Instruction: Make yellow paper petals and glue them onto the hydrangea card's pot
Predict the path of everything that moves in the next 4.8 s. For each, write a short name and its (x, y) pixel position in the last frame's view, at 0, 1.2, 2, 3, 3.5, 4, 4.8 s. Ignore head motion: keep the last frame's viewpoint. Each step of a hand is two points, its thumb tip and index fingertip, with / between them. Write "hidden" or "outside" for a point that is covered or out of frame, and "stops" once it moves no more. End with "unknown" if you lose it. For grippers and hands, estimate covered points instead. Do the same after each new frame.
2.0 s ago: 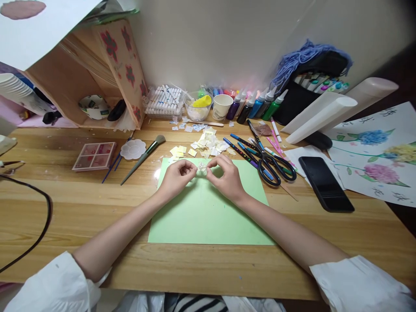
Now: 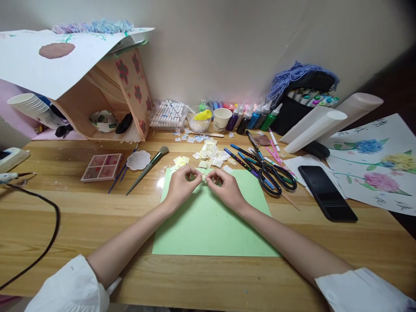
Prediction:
pale yellow paper square: hidden hidden hidden (184, 160) (203, 180) (203, 178) (205, 182)
left hand: (201, 175)/(200, 177) (196, 173)/(195, 174) (191, 166)/(195, 162) (185, 164)/(186, 163) (200, 177)/(202, 179) (202, 175)/(208, 175) (203, 181)/(202, 182)
right hand: (208, 179)/(207, 181) (214, 176)/(215, 177) (227, 164)/(230, 155) (220, 172)/(217, 163) (206, 183)/(205, 179) (206, 182)/(207, 182) (208, 180)/(208, 182)

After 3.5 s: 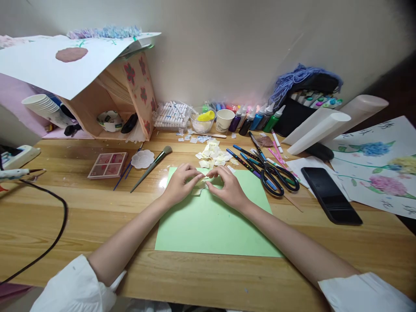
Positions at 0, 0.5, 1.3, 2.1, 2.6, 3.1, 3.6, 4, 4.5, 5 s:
left hand: (202, 176)/(205, 178) (204, 174)/(210, 174) (205, 180)/(204, 181) (204, 180)/(204, 181) (206, 182)/(205, 183) (205, 182)/(204, 184) (204, 183)/(202, 185) (204, 183)/(201, 185) (199, 179)/(198, 181) (197, 168)/(199, 163)
right hand: (208, 182)/(208, 178) (208, 181)/(209, 181) (210, 179)/(210, 181) (210, 180)/(211, 182) (210, 181)/(210, 182) (209, 182)/(209, 183) (208, 185)/(209, 184) (210, 183)/(210, 184) (214, 178)/(216, 179) (216, 173)/(218, 175)

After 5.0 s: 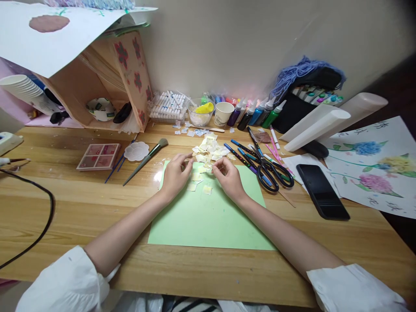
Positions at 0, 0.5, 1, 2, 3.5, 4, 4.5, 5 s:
left hand: (193, 161)/(196, 157) (196, 177)/(193, 174) (199, 169)/(196, 168) (201, 175)/(200, 177) (202, 178)/(201, 179) (200, 179)/(197, 180) stops
right hand: (213, 167)/(214, 169) (212, 166)/(211, 164) (206, 172)/(208, 175) (205, 175)/(205, 174) (206, 176)/(209, 180) (207, 177)/(209, 181) (205, 178)/(205, 178) (207, 178)/(210, 182)

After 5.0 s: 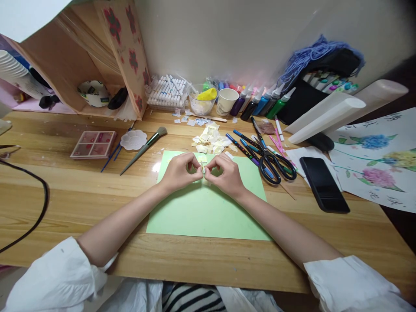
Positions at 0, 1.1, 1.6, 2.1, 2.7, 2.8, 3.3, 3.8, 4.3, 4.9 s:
yellow paper square: (203, 171) (206, 159) (207, 158) (205, 161) (204, 161) (204, 162) (202, 166) (205, 165) (186, 147) (183, 138)
left hand: (200, 170)/(197, 171) (205, 163)/(203, 160) (204, 162)/(199, 165) (204, 163)/(202, 165) (203, 161)/(201, 165) (203, 162)/(201, 166) (201, 163)/(199, 166) (200, 166)/(198, 168) (185, 150)/(185, 152) (197, 169)/(196, 171)
right hand: (207, 168)/(210, 173) (208, 165)/(212, 157) (213, 161)/(211, 161) (211, 164)/(205, 161) (210, 165)/(202, 161) (210, 166)/(202, 162) (207, 167)/(202, 163) (211, 162)/(211, 165) (230, 145)/(230, 145) (218, 154)/(215, 153)

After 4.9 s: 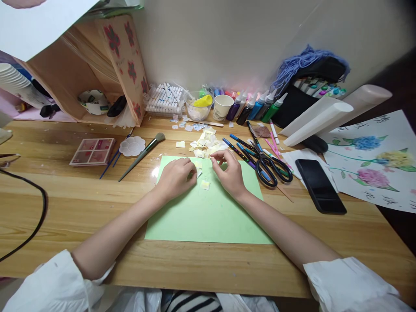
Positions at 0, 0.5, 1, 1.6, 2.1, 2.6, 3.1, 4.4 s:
pale yellow paper square: (199, 163) (201, 163) (201, 164) (200, 169) (200, 168) (200, 169) stops
whitish paper square: (198, 173) (194, 161) hidden hidden hidden hidden hidden hidden
left hand: (194, 174)/(194, 176) (186, 156)/(189, 151) (197, 166)/(198, 167) (198, 169)/(198, 171) (199, 170)/(198, 171) (199, 170)/(198, 172) (202, 172)/(199, 174) (196, 173)/(195, 173)
right hand: (214, 159)/(211, 158) (206, 165)/(204, 167) (207, 166)/(206, 166) (204, 168)/(204, 170) (204, 169)/(204, 171) (204, 171)/(205, 172) (205, 170)/(207, 171) (208, 168)/(211, 171)

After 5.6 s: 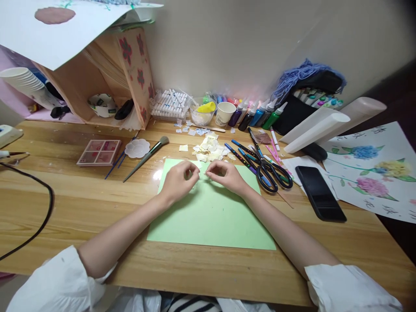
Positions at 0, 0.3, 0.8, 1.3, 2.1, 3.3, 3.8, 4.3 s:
left hand: (197, 171)/(198, 174) (204, 173)/(203, 175) (204, 171)/(203, 174) (206, 171)/(203, 174) (202, 172)/(199, 177) (206, 173)/(205, 173) (204, 173)/(203, 174) (202, 171)/(200, 172)

